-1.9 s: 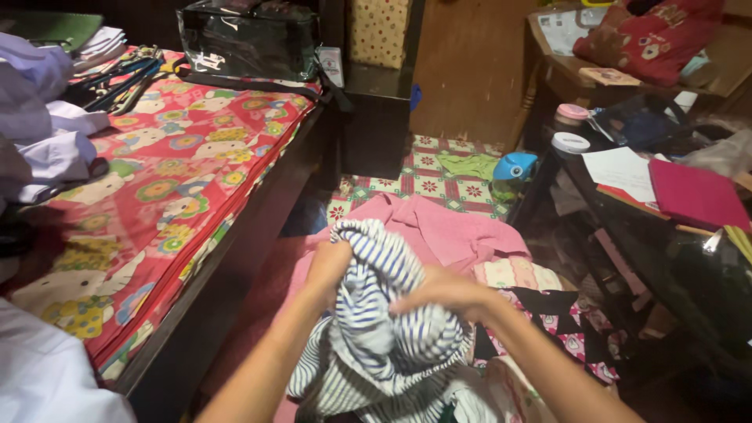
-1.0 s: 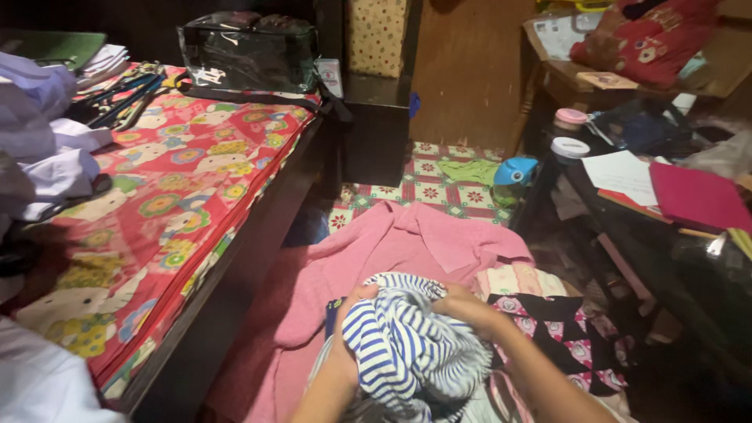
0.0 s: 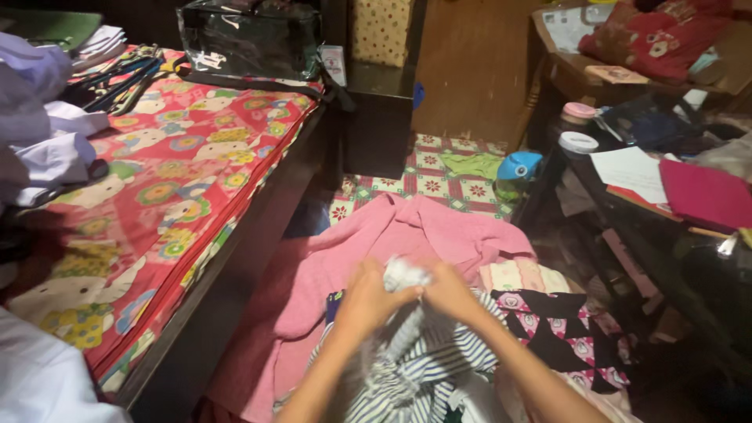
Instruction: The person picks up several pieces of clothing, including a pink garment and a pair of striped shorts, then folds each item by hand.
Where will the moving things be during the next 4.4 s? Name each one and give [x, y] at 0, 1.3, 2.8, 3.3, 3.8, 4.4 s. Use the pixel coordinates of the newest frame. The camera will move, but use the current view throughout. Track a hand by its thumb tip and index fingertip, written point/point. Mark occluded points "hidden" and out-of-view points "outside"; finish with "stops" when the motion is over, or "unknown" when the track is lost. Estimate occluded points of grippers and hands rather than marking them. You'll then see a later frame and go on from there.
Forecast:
blue and white striped shorts: [405, 352] [426, 344] [420, 342] [404, 334] [429, 258] [426, 316]
left hand: [423, 301]/[403, 303] [401, 302]/[418, 294] [408, 278]/[424, 288] [390, 252]/[396, 253] [366, 177]/[379, 148] [397, 276]/[417, 281]
right hand: [416, 283]/[407, 273] [428, 293]/[424, 296] [462, 269]/[463, 252] [410, 322]/[415, 292] [473, 177]/[476, 163] [476, 246]/[481, 231]

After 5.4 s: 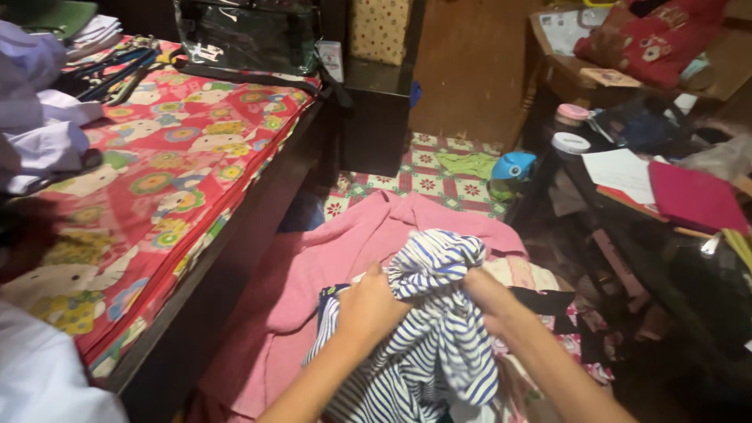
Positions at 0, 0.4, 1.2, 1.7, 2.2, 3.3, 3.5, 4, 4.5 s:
blue and white striped shorts: [421, 329] [425, 346] [419, 344] [412, 318] [430, 340] [405, 276] [399, 319] [352, 239] [409, 241]
left hand: [420, 302]/[383, 285] [415, 288]/[428, 295] [401, 287]/[411, 291] [381, 252]/[371, 257] [422, 346]/[425, 349] [290, 261]/[306, 262] [291, 244]/[327, 248] [320, 70]/[337, 66] [281, 158]/[310, 175]
right hand: [438, 271]/[425, 269] [448, 306]/[457, 292] [426, 309]/[426, 290] [430, 273]/[409, 265] [452, 278]/[445, 264] [570, 181]/[573, 168] [512, 239]/[516, 223] [384, 311]/[427, 266] [506, 213]/[512, 203]

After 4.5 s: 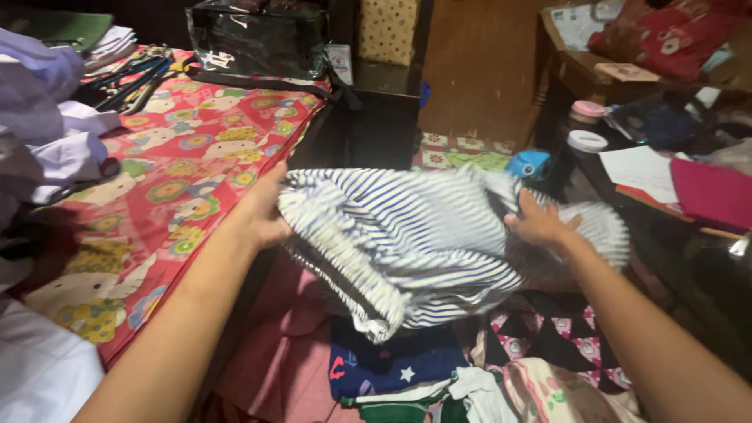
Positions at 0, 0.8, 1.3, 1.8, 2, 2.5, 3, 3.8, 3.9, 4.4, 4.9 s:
blue and white striped shorts: [417, 241] [414, 278] [411, 283] [390, 273] [408, 273] [413, 271] [408, 275] [406, 304] [411, 307] [411, 307] [390, 304]
left hand: [288, 160]/[317, 177] [359, 274]/[331, 256] [344, 260]/[325, 255] [332, 237]/[306, 227] [318, 258]/[314, 251] [312, 255]/[305, 236] [327, 254]/[318, 233] [321, 235]/[323, 242] [337, 238]/[335, 240] [325, 246]/[332, 216] [358, 294]/[386, 261]
right hand: [515, 211]/[521, 201] [506, 240]/[498, 224] [478, 249]/[470, 238] [491, 268]/[471, 263] [487, 241]/[505, 228] [525, 217]/[518, 207] [546, 245]/[519, 223] [444, 377]/[395, 290] [435, 383]/[376, 310] [439, 382]/[370, 328] [429, 318]/[391, 300]

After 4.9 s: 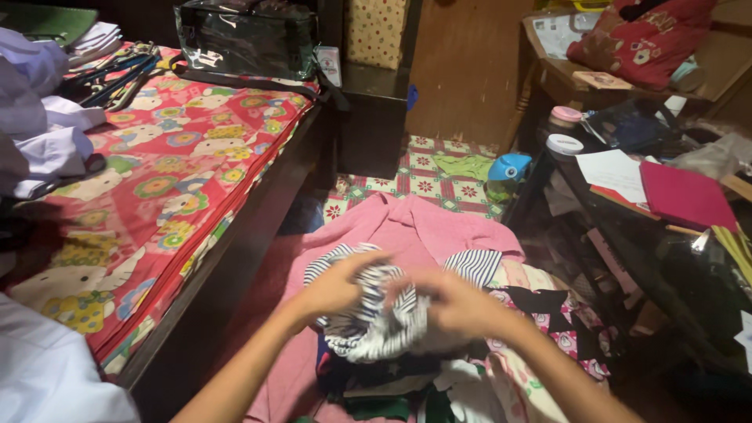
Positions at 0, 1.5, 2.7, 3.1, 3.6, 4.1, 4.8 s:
blue and white striped shorts: [382, 300] [381, 304] [319, 306] [318, 294] [346, 307] [349, 290] [374, 216]
left hand: [350, 291]/[378, 258] [299, 376]/[372, 383] [275, 269]/[277, 254] [273, 272]/[280, 250] [273, 301]/[288, 291] [264, 261]/[298, 239] [291, 205]/[316, 182]
right hand: [420, 313]/[383, 295] [379, 359]/[372, 358] [368, 281]/[359, 275] [353, 310]/[362, 295] [381, 399]/[398, 387] [402, 312]/[394, 288] [456, 188]/[450, 173]

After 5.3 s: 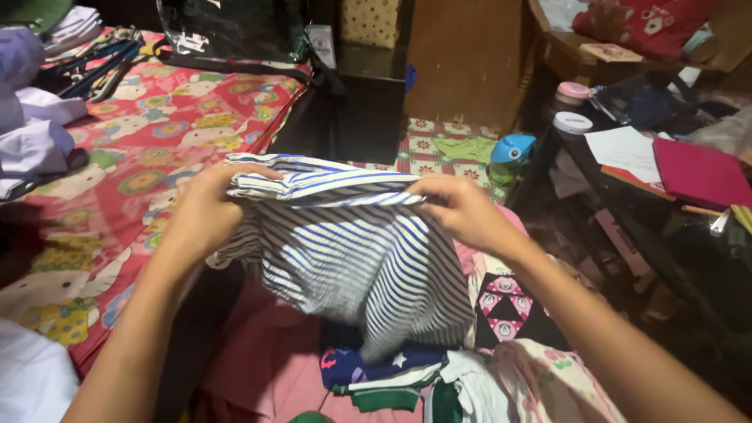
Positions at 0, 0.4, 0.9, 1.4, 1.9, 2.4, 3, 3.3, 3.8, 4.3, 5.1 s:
blue and white striped shorts: [353, 247] [382, 322] [298, 289] [349, 254] [347, 308] [357, 316] [368, 321] [370, 318] [373, 317] [398, 317] [347, 318]
left hand: [243, 206]/[272, 176] [379, 277]/[384, 246] [247, 189]/[227, 196] [265, 201]/[243, 194] [282, 258]/[267, 221] [379, 272]/[381, 294] [401, 291]/[385, 287] [385, 263]/[400, 250] [399, 294]/[426, 280] [379, 285]/[413, 282] [311, 341]/[303, 324]
right hand: [415, 211]/[408, 204] [380, 252]/[372, 231] [417, 378]/[416, 344] [427, 240]/[435, 219] [423, 272]/[428, 270] [383, 281]/[384, 285] [392, 261]/[396, 268] [403, 270]/[397, 278] [420, 262]/[416, 266] [423, 298]/[417, 293] [519, 136]/[518, 147]

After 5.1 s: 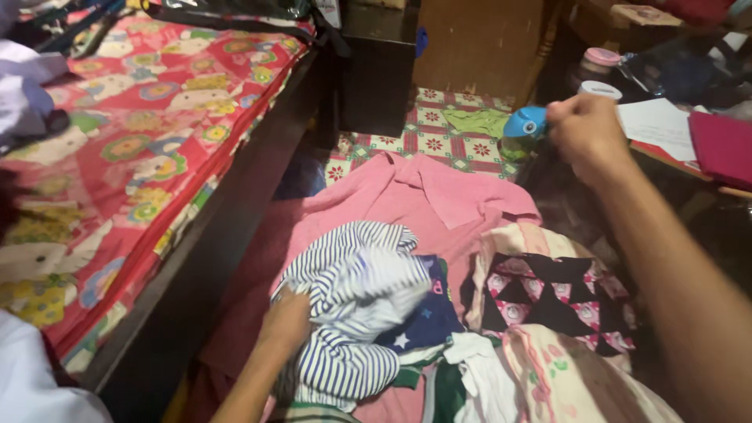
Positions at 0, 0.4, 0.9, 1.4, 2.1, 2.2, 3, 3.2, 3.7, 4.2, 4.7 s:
blue and white striped shorts: [350, 300] [349, 306] [345, 310] [361, 299] [378, 310] [378, 310] [363, 303] [360, 296] [374, 286] [393, 279] [415, 255]
left hand: [312, 323]/[304, 305] [294, 322]/[306, 294] [323, 338]/[319, 306] [315, 341]/[315, 333] [355, 384]/[369, 377] [361, 381]/[373, 373] [282, 252]/[272, 231] [327, 244]/[317, 224] [388, 206]/[397, 181] [313, 298]/[372, 314] [345, 202]/[376, 204]
right hand: [549, 108]/[546, 120] [413, 262]/[412, 265] [378, 320]/[374, 322] [432, 210]/[438, 214] [365, 280]/[366, 273] [362, 290]/[364, 289] [420, 257]/[414, 254] [366, 317]/[358, 310] [388, 229]/[392, 167] [430, 219]/[414, 214] [491, 181]/[465, 167]

